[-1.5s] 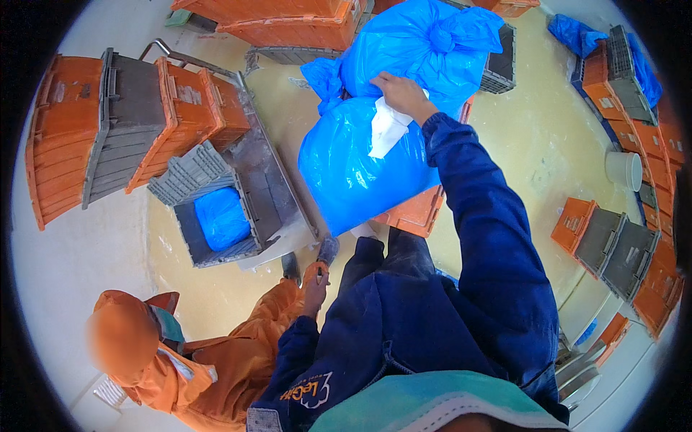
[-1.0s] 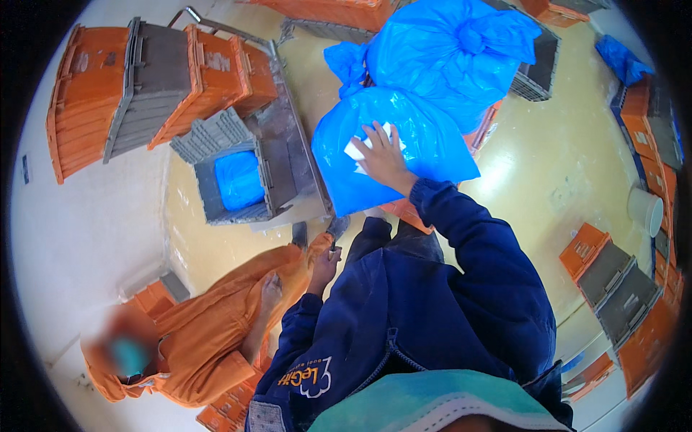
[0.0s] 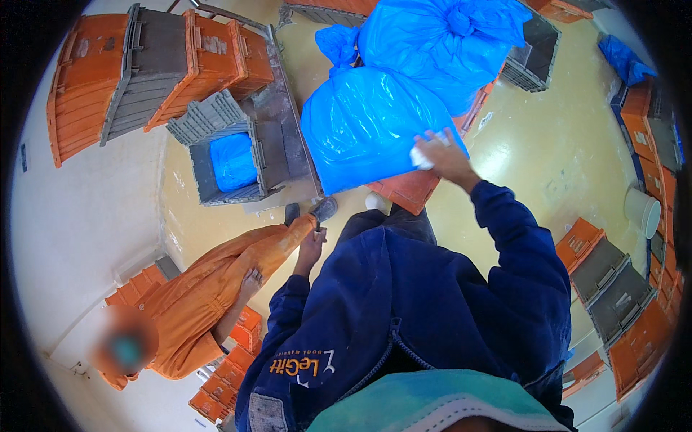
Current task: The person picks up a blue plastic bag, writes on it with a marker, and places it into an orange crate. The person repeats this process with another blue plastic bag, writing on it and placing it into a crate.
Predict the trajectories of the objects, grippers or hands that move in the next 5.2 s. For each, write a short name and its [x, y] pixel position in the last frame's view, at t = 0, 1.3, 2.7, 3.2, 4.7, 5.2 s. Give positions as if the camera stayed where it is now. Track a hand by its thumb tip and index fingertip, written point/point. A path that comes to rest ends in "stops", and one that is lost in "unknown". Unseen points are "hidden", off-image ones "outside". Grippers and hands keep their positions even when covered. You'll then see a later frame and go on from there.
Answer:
white paper tissue: [424, 156] [454, 45] stops
yellow and white marker: [317, 231] [383, 212] [472, 178] [478, 180] [499, 137] [359, 145]
black marker cap: [318, 225] [346, 218] [346, 131] [360, 63] [399, 72] [400, 69]
left hand: [323, 231]/[325, 234] [342, 218]/[345, 214] [344, 115]/[350, 130] [371, 76]/[357, 68] [395, 94]/[393, 76] [402, 88]/[393, 75]
right hand: [431, 159]/[418, 144] [365, 208]/[362, 207] [470, 169]/[457, 166] [479, 166]/[481, 156] [501, 118]/[497, 114] [349, 148]/[358, 141]

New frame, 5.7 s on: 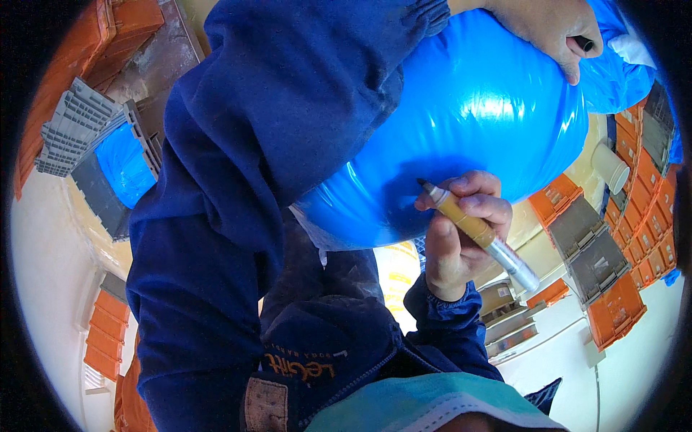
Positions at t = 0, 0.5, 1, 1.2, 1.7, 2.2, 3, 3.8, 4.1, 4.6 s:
yellow and white marker: [481, 234] [455, 236] [453, 230] [452, 229] [449, 234] [464, 227] [471, 229] [488, 221] [491, 221] [507, 217]
right hand: [433, 222]/[466, 199] [402, 215]/[436, 195] [399, 211]/[435, 192] [402, 211]/[436, 193] [401, 206]/[435, 195] [410, 202]/[440, 191] [415, 210]/[452, 192] [428, 196]/[469, 184] [438, 190]/[469, 175] [454, 185]/[485, 176]

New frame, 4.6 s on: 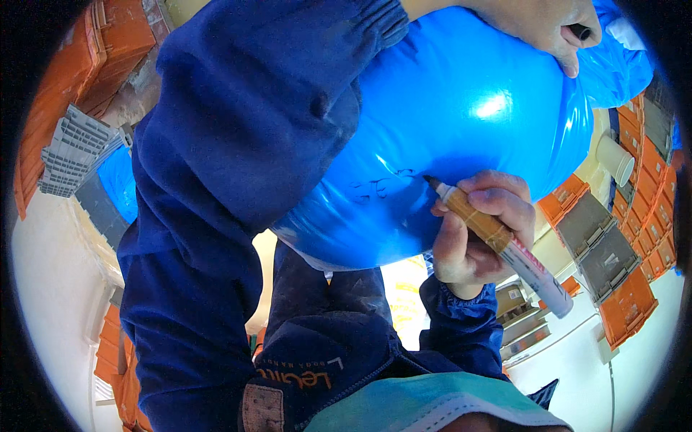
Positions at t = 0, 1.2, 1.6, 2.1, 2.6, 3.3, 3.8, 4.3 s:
yellow and white marker: [502, 240] [536, 223] [534, 218] [544, 210] [551, 203] [529, 221] [554, 225] [553, 217]
left hand: [560, 70]/[546, 28] [568, 69]/[549, 29] [562, 48]/[543, 20] [561, 46]/[541, 19] [558, 46]/[538, 16] [543, 62]/[517, 27] [545, 78]/[523, 39] [548, 79]/[531, 42]
right hand: [442, 207]/[477, 195] [478, 196]/[498, 185] [470, 188]/[501, 171] [483, 182]/[519, 164] [493, 175]/[524, 159] [479, 199]/[511, 180] [514, 201]/[545, 184] [504, 193]/[535, 180]

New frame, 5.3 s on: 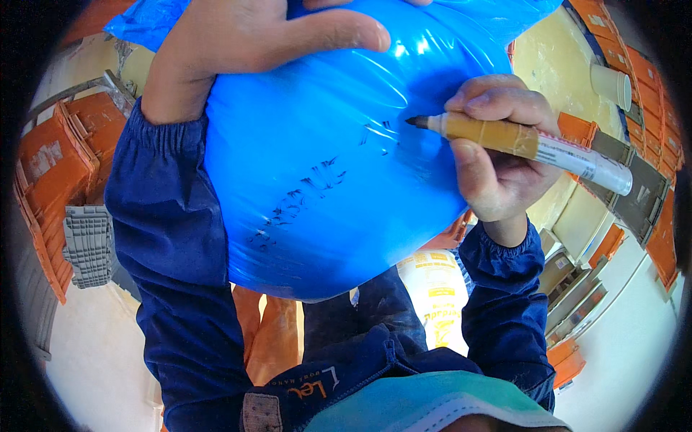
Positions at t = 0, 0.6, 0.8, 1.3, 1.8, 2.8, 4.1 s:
yellow and white marker: [526, 143] [522, 133] [520, 133] [531, 141] [512, 128] [535, 118] [483, 247]
black marker cap: hidden hidden hidden [269, 16] [260, 16] [243, 17] outside
left hand: [381, 48]/[313, 8] [375, 18]/[336, 8] [361, 15]/[296, 4] [318, 103]/[277, 26] unknown
right hand: [446, 142]/[469, 103] [434, 130]/[451, 101] [436, 133]/[450, 102] [451, 131]/[478, 99] [433, 121]/[445, 89] [465, 97]/[489, 66] [440, 246]/[462, 211]

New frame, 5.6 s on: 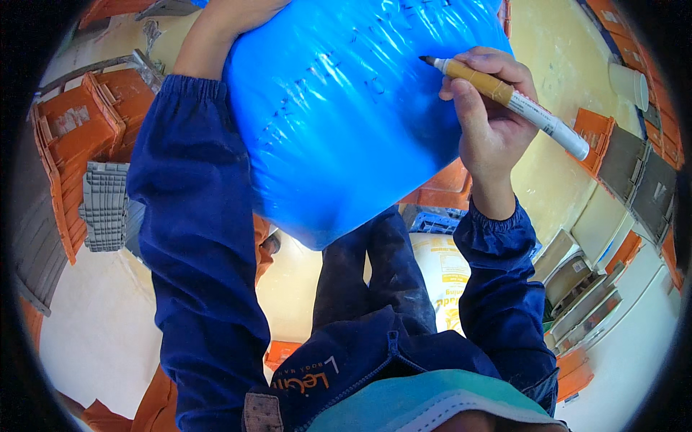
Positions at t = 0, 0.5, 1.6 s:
yellow and white marker: [508, 97] [477, 95] [520, 119]
right hand: [452, 81]/[474, 59] [424, 88]/[434, 70] [465, 108]/[486, 85]

